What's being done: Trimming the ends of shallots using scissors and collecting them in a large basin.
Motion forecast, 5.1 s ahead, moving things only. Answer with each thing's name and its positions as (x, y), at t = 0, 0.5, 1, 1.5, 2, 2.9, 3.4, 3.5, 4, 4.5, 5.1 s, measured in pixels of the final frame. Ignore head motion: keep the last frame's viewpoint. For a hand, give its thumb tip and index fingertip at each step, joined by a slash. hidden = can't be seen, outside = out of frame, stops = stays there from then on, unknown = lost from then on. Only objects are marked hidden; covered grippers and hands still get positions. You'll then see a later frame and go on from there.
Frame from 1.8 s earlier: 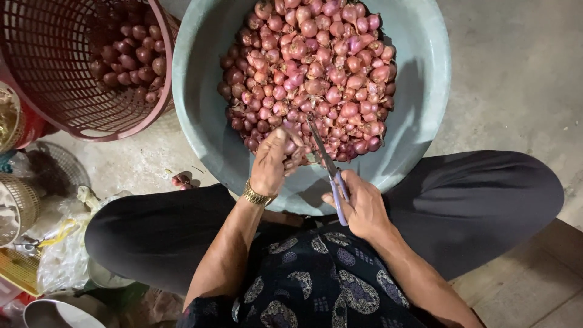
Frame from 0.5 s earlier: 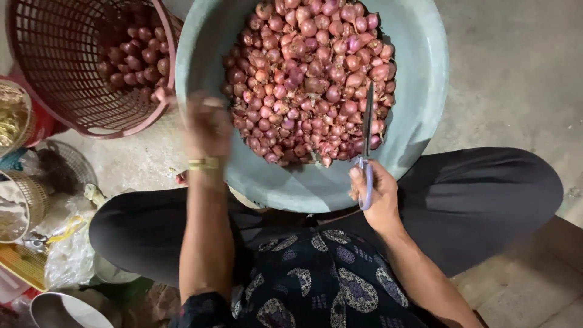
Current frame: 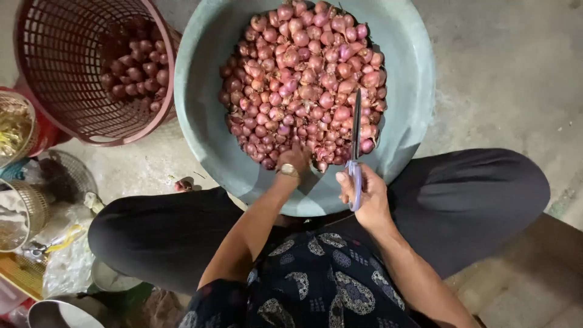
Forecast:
purple-handled scissors: (354, 155) (322, 180) (319, 176) (321, 172) (317, 178) (339, 159) (339, 159) (336, 161) (317, 178) stops
red shallot: hidden (289, 139) (281, 142) (292, 151) (283, 151) hidden hidden hidden hidden hidden hidden
red shallot: hidden hidden hidden hidden hidden hidden hidden (295, 139) (280, 148) (283, 153) (286, 152)
left hand: (307, 150)/(303, 144) (296, 153)/(289, 126) (271, 136)/(278, 132) (296, 153)/(292, 134) (279, 147)/(292, 147) (293, 154)/(284, 148) (295, 167)/(296, 150) (307, 150)/(307, 129) (288, 159)/(280, 129) (295, 162)/(281, 144) (277, 155)/(287, 141)
right hand: (338, 176)/(342, 183) (313, 207)/(330, 186) (313, 207)/(328, 186) (312, 201)/(329, 184) (309, 202)/(325, 184) (327, 181)/(333, 188) (325, 182)/(332, 189) (324, 185)/(331, 189) (307, 209)/(326, 184) (310, 204)/(325, 186) (307, 212)/(333, 194)

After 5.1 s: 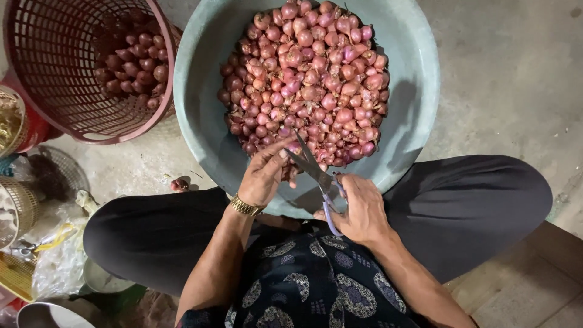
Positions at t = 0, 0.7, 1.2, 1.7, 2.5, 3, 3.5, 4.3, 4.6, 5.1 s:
purple-handled scissors: (323, 182) (336, 172) (346, 160) (342, 163) (322, 182) (321, 186) (329, 183) (324, 184) stops
red shallot: (292, 151) (279, 150) hidden hidden hidden hidden hidden hidden hidden hidden
red shallot: hidden hidden hidden hidden (291, 163) (295, 171) (280, 144) (297, 157) (290, 150) (292, 157)
left hand: (283, 154)/(294, 141) (269, 133)/(284, 140) (292, 148)/(285, 144) (283, 153)/(280, 149) (301, 170)/(294, 157) (303, 177)/(299, 164) (278, 147)/(277, 131) (297, 159)/(292, 147) (291, 154)/(290, 141) (291, 156)/(297, 148)
right hand: (312, 213)/(339, 195) (325, 201)/(335, 195) (334, 185)/(339, 189) (330, 187)/(335, 191) (314, 213)/(329, 187) (319, 213)/(328, 194) (322, 213)/(332, 195) (320, 205)/(325, 198) (317, 209)/(328, 199) (315, 207)/(330, 187)

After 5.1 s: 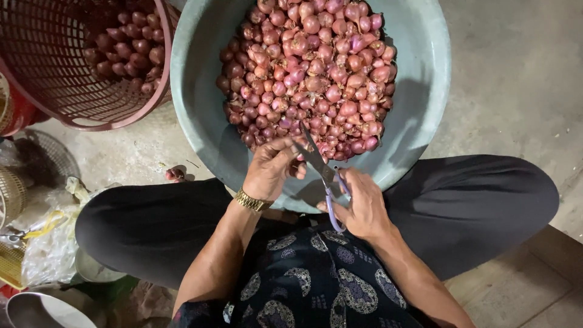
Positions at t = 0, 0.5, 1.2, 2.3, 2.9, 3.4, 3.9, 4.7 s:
purple-handled scissors: (326, 174) (328, 179) (366, 145) (338, 158) (325, 171) (325, 174) (331, 172) (330, 170)
red shallot: hidden hidden hidden (303, 135) (295, 148) (296, 149) (290, 140) (296, 138)
left hand: (296, 148)/(302, 140) (287, 135)/(297, 144) (284, 137)/(279, 139) (306, 150)/(305, 140) (309, 153)/(306, 137) (306, 155)/(300, 153) (294, 142)/(295, 124) (284, 131)/(291, 125)
right hand: (320, 201)/(335, 182) (319, 206)/(334, 191) (345, 172)/(347, 171) (333, 183)/(333, 175) (319, 199)/(339, 179) (320, 200)/(332, 185) (324, 198)/(334, 191) (326, 196)/(331, 192)

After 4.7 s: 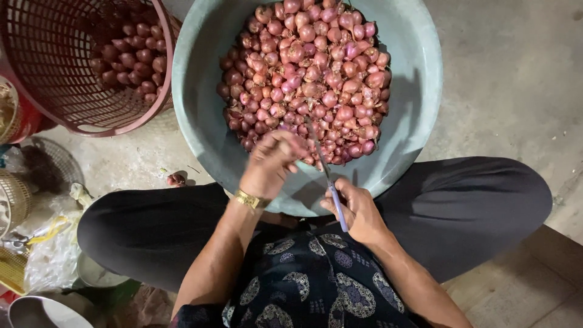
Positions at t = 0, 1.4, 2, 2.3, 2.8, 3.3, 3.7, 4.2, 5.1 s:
purple-handled scissors: (328, 177) (335, 172) (329, 175) (325, 180) (327, 178) (333, 173) (327, 178) (329, 178) (341, 163)
red shallot: hidden (298, 124) (306, 152) (298, 150) (298, 152) (290, 146) (285, 138) (301, 152) hidden
left hand: (282, 139)/(289, 133) (306, 127)/(299, 100) (307, 158)/(306, 139) (293, 146)/(297, 134) (299, 154)/(298, 140) (287, 142)/(288, 135) (276, 131)/(277, 127) (307, 155)/(298, 142) (250, 118)/(262, 121)
right hand: (324, 202)/(329, 198) (328, 199)/(331, 186) (323, 203)/(329, 196) (317, 205)/(333, 181) (321, 206)/(333, 198) (326, 197)/(334, 196) (322, 203)/(333, 188) (320, 202)/(332, 190) (332, 183)/(334, 193)

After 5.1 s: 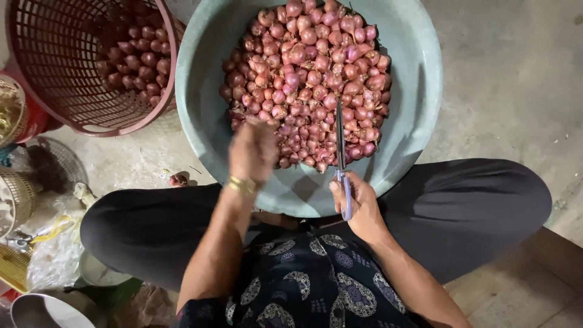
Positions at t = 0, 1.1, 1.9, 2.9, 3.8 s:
purple-handled scissors: (341, 164) (337, 164) (321, 179) stops
left hand: (250, 120)/(262, 122) (286, 141)/(287, 131) (296, 166)/(294, 148) (290, 154)/(288, 134) (298, 160)/(299, 146)
right hand: (332, 183)/(333, 194) (323, 185)/(328, 188) (317, 206)/(327, 196) (311, 211)/(333, 185) (316, 201)/(326, 196)

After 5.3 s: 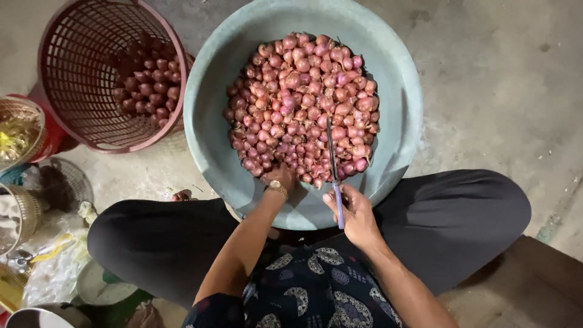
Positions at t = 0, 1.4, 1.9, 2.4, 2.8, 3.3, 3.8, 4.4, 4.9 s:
purple-handled scissors: (335, 176) (282, 164) (296, 169) (301, 190) (320, 192) (323, 190) (321, 188) (322, 193) (319, 198)
red shallot: hidden hidden hidden hidden (289, 163) (298, 171) (287, 177) (284, 174) (286, 172)
right hand: (324, 199)/(329, 202) (299, 185)/(293, 181) (302, 196)/(306, 182) (304, 212)/(309, 208) (314, 226)/(330, 202) (315, 212)/(332, 203) (311, 215)/(335, 200) (314, 224)/(335, 201) (317, 225)/(329, 208)

